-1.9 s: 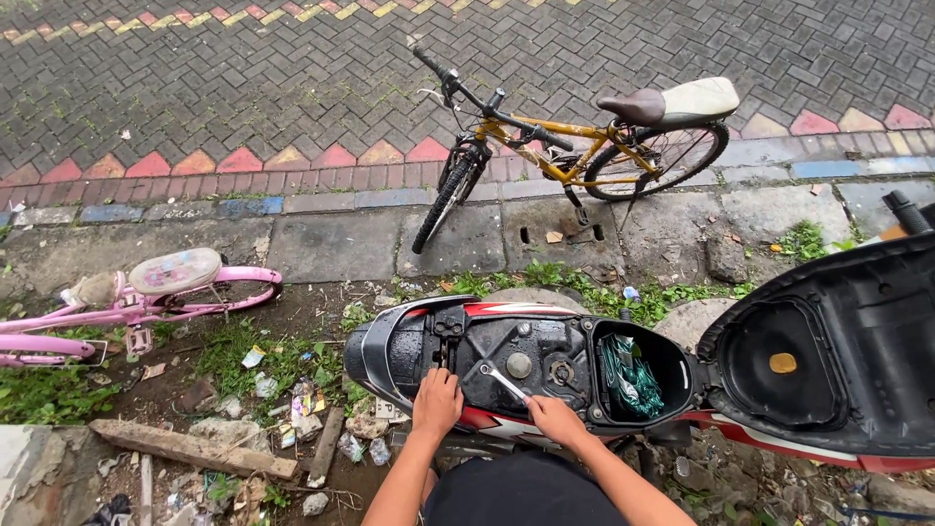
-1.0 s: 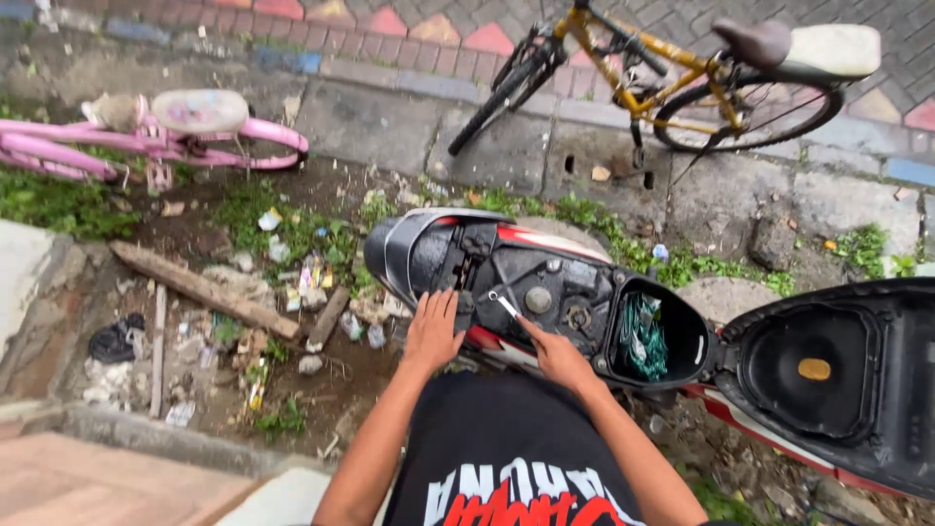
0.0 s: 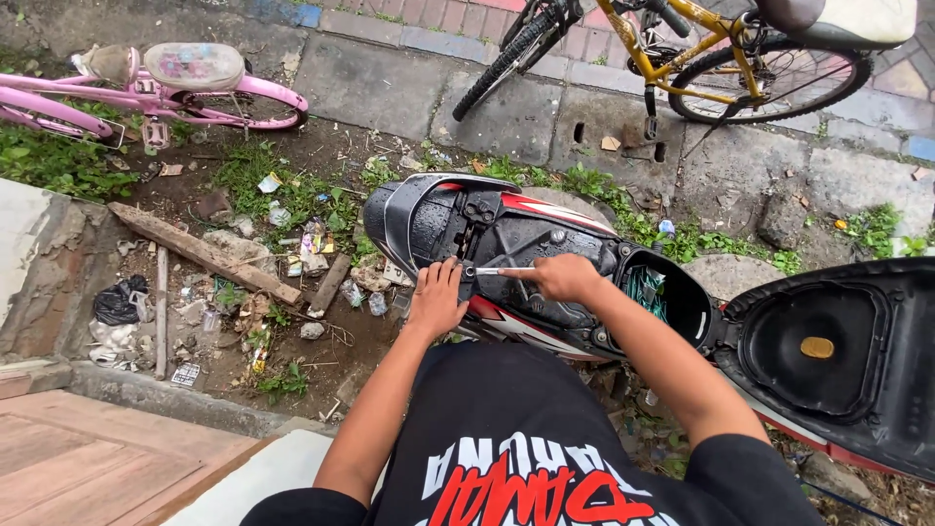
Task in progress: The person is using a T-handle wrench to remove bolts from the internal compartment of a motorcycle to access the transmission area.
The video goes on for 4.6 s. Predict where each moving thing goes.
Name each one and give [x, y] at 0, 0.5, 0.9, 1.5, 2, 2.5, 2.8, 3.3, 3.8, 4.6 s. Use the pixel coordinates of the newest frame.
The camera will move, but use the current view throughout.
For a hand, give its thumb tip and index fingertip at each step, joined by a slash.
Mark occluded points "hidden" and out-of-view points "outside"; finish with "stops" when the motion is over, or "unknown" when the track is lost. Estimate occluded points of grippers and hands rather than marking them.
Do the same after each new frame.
silver combination wrench: [497, 272] [495, 287] [497, 288] [538, 244] [531, 290] stops
left hand: [465, 304]/[458, 267] [467, 304]/[459, 267] [469, 302]/[466, 266] [471, 296]/[475, 267] [475, 272]/[473, 272] stops
right hand: [535, 286]/[521, 278] [521, 313]/[496, 289] [525, 313]/[499, 291] [556, 278]/[540, 249] [549, 321]/[536, 293] stops

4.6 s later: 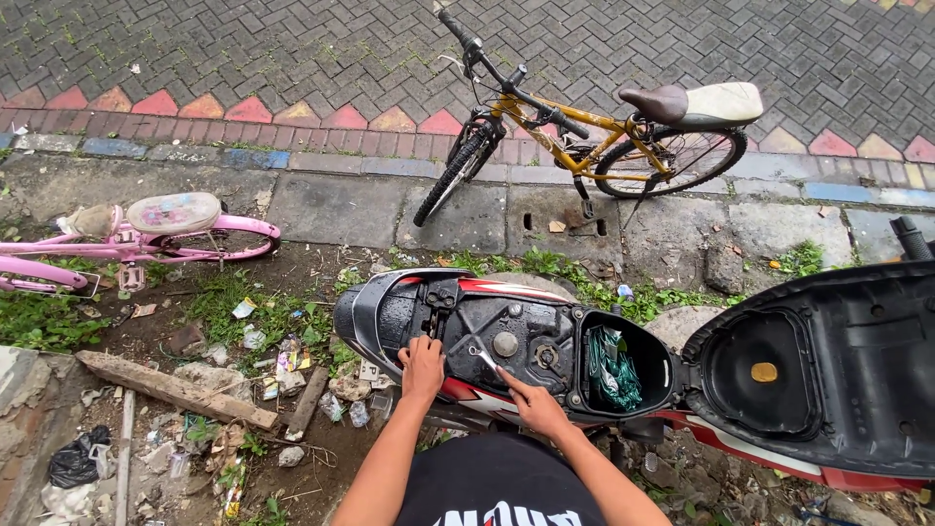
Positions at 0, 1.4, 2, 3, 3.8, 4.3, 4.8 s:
silver combination wrench: [494, 365] [471, 346] [467, 339] [468, 333] [463, 321] [456, 368] [448, 365]
left hand: [442, 356]/[440, 353] [443, 381]/[424, 336] [440, 380]/[425, 338] [426, 377]/[422, 349] [416, 370]/[421, 351] [410, 369]/[431, 351] [410, 369]/[431, 353]
right hand: [513, 392]/[497, 367] [486, 357]/[475, 357] [474, 345]/[475, 343] [455, 343]/[463, 338] [461, 326]/[467, 331] [462, 375]/[462, 374] [453, 372]/[451, 375]

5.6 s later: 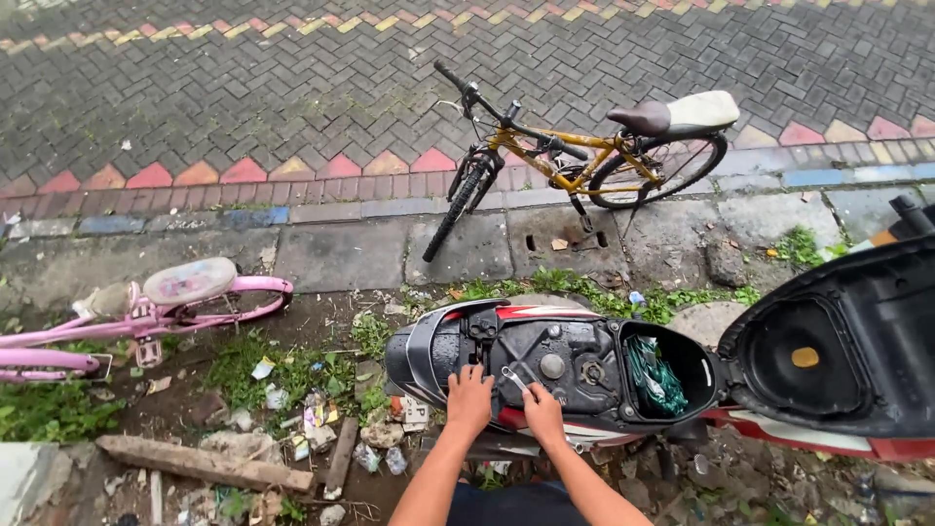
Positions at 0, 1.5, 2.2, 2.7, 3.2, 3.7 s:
silver combination wrench: [520, 384] [512, 403] [517, 395] [511, 390] [510, 393] [508, 397]
right hand: [525, 391]/[524, 398] [515, 404]/[511, 412] [523, 399]/[519, 406] [515, 394]/[512, 401] stops

